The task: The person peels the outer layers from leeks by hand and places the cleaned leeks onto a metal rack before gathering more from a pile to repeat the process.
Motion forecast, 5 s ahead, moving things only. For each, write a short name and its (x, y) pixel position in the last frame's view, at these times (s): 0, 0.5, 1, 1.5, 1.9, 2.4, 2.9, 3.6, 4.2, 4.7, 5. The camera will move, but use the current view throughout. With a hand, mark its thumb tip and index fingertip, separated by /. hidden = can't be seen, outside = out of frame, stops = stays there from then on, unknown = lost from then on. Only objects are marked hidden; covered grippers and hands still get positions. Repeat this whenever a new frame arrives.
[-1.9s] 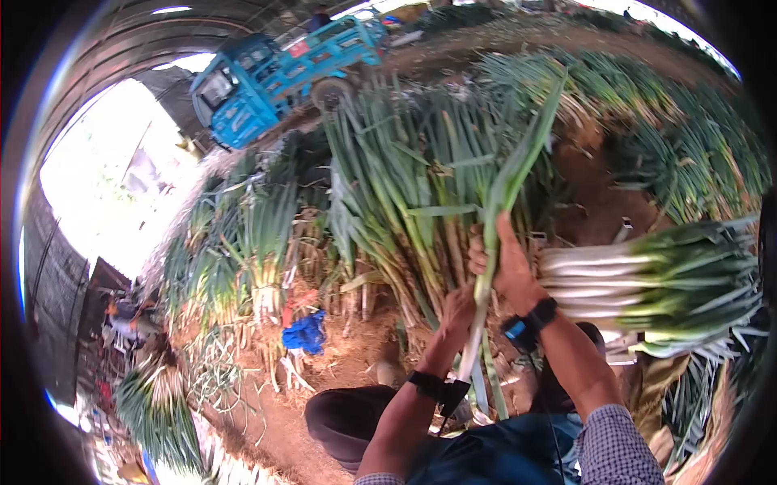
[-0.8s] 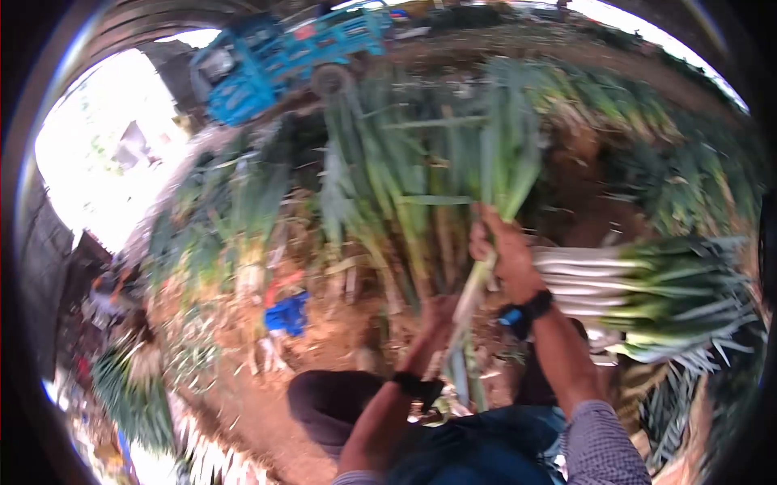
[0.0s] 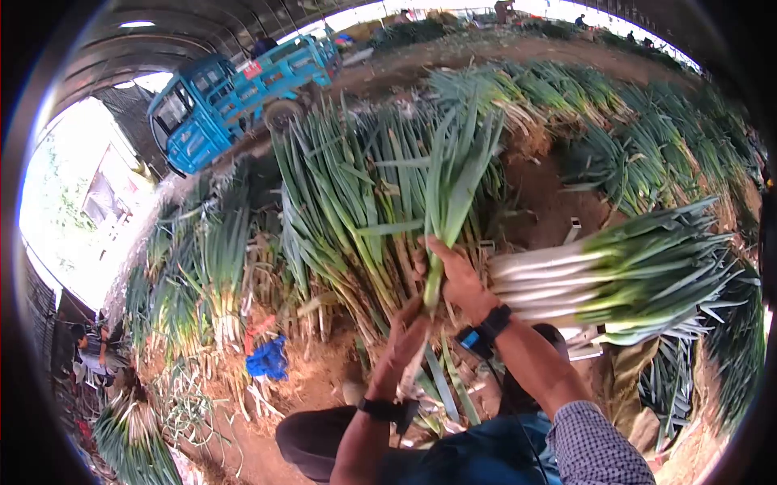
long leek with white stalk: (436, 267) (452, 259) (437, 269) (436, 274) (427, 272) (427, 266) (430, 259) (450, 255) (434, 256) (428, 252) (430, 251)
left hand: (427, 313)/(433, 300) (421, 346)/(432, 330) (432, 304)/(437, 293) (424, 298)/(430, 300) (413, 286)/(424, 285) (417, 281)/(422, 286) (422, 308)/(430, 319) (444, 295)/(437, 292) (424, 314)/(433, 322) stops
right hand: (431, 239)/(421, 242) (447, 229)/(438, 231) (428, 258)/(416, 246) (431, 260)/(414, 244) (417, 271)/(421, 253) (417, 259)/(420, 240) (434, 250)/(426, 257) (454, 229)/(441, 234) (425, 259)/(420, 268) (430, 267)/(421, 276) (437, 274)/(440, 276)

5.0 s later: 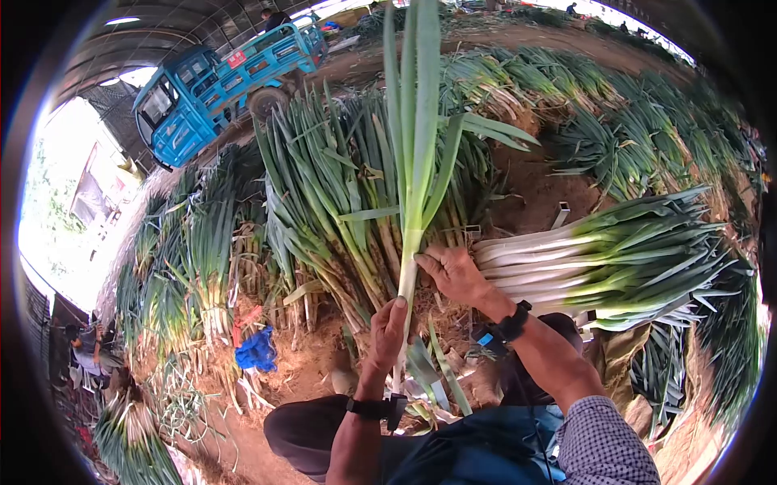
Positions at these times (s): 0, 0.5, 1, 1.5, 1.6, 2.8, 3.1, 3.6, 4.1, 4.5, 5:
long leek with white stalk: (412, 235) (392, 234) (443, 234) (497, 201) (492, 200) (454, 228) (456, 229) (457, 230) (445, 228) (454, 225) (456, 224)
left hand: (401, 299)/(416, 307) (387, 300)/(404, 305) (426, 296)/(428, 309) (362, 337)/(352, 328) (372, 320)/(359, 305) (433, 315)/(425, 312) (438, 316)/(429, 315) (440, 313)/(427, 306) (436, 307)/(429, 307) (422, 317)/(419, 321) (409, 339)/(388, 317)
right hand: (419, 259)/(423, 261) (429, 300)/(433, 293) (432, 206)/(428, 219) (491, 175)/(491, 180) (484, 177)/(484, 178) (439, 214)/(440, 221) (441, 212)/(443, 220) (437, 210)/(443, 218) (441, 218)/(435, 217) (443, 207)/(445, 209) (447, 199)/(453, 199)

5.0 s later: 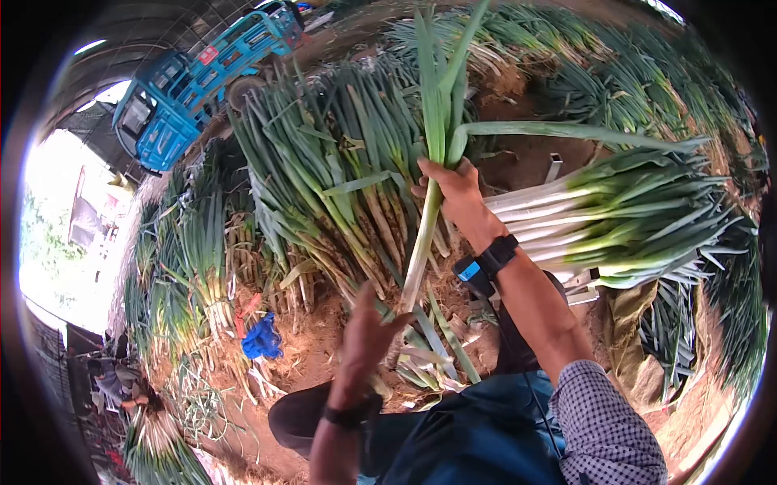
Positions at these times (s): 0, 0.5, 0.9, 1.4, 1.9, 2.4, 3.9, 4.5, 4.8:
long leek with white stalk: (436, 184) (419, 199) (418, 205) (415, 205) (409, 214) (418, 202) (430, 190) (478, 150) (471, 153)
left hand: (400, 311)/(376, 290) (414, 290)/(412, 291) (396, 275)/(404, 287) (391, 257)/(413, 274) (384, 277)/(397, 284) (406, 282)/(396, 268) (402, 303)/(414, 323) (336, 355)/(324, 340) (388, 284)/(393, 262)
right hand: (423, 159)/(431, 159) (411, 175)/(408, 180) (407, 177)/(408, 187) (406, 178)/(396, 187) (408, 172)/(391, 193) (433, 157)/(389, 182) (414, 162)/(413, 174) (483, 107)/(479, 122) (482, 110)/(475, 127)

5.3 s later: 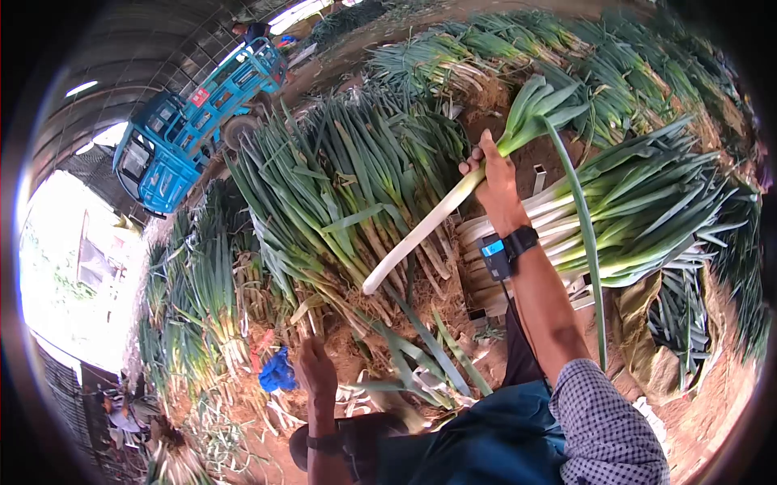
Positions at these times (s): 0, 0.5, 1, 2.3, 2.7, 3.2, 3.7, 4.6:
long leek with white stalk: (481, 170) (436, 203) (446, 214) (462, 195) (445, 237) (455, 206) (422, 238) (463, 201)
blue cloth: (277, 372) (277, 372) (277, 372) (265, 359) (425, 317) (421, 338) (428, 292) (345, 382)
left hand: (325, 345)/(314, 335) (384, 282)/(383, 286) (249, 406)/(244, 402) (240, 353)/(239, 346) (433, 277)/(420, 264) (396, 314)/(407, 308) (427, 270)/(429, 266) (320, 366)/(334, 357)
right hand: (485, 133)/(484, 147) (429, 167)/(428, 179) (438, 171)/(437, 177) (453, 168)/(447, 174) (427, 217)/(423, 209) (439, 179)/(420, 185) (395, 223)/(401, 230) (446, 165)/(455, 167)

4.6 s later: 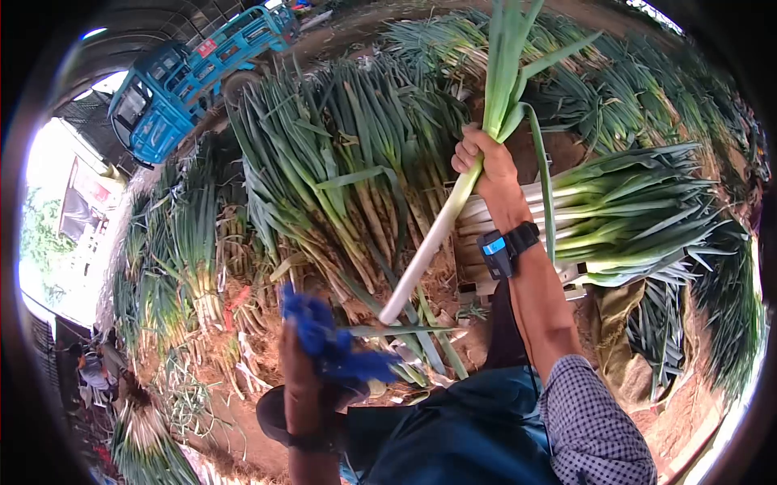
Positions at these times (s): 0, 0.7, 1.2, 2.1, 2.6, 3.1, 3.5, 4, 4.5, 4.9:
long leek with white stalk: (476, 167) (447, 185) (467, 167) (570, 137) (722, 175) (585, 226) (579, 233) (563, 254) (562, 260) (568, 262)
blue cloth: (328, 342) (437, 279) (337, 367) hidden hidden (307, 348) stops
left hand: (304, 321)/(319, 313) (452, 264)/(447, 260) (335, 353)/(331, 341) (348, 342)/(327, 317) (510, 297)/(514, 277) (494, 219)/(496, 223) (488, 225)/(492, 226) (482, 247)/(481, 242) (509, 265)/(509, 252) (513, 278)/(518, 268)
right hand: (466, 129)/(474, 133) (437, 140)/(438, 148) (468, 123)/(467, 127) (671, 77)/(634, 52) unknown

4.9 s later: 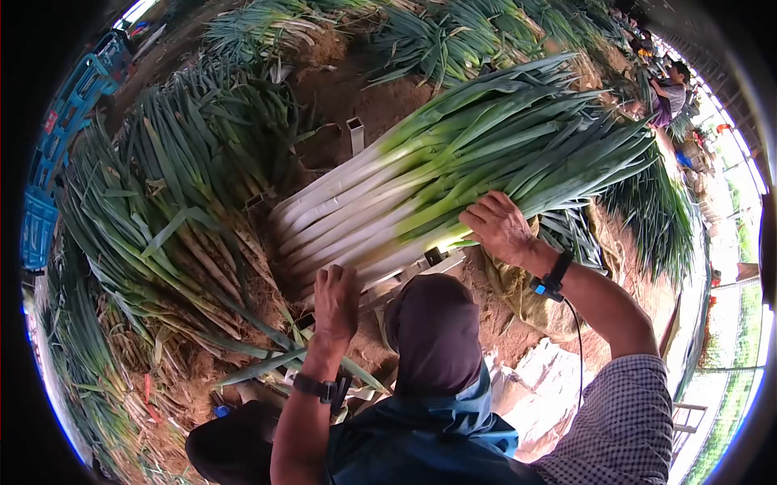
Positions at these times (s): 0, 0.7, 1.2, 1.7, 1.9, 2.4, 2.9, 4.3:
long leek with white stalk: (425, 238) (456, 215) (452, 215) (444, 218) (424, 230) stops
bunch of loose leek leaves: (282, 360) (282, 360) (282, 360) (282, 360) (282, 360) (282, 360) (282, 360) (312, 385)
left hand: (356, 289)/(355, 276) (359, 290)/(359, 287) (361, 287)/(358, 278) (356, 290)/(358, 284) (360, 291)/(360, 286) (354, 294)/(356, 287) (351, 298)/(346, 279) (315, 377)/(332, 389)
right hand: (473, 236)/(467, 218) (501, 228)/(509, 201) (577, 190)/(565, 195) (553, 173)/(562, 176) (507, 203)/(513, 194) (469, 238)/(469, 219) (467, 230)/(466, 216) (314, 388)/(316, 385)

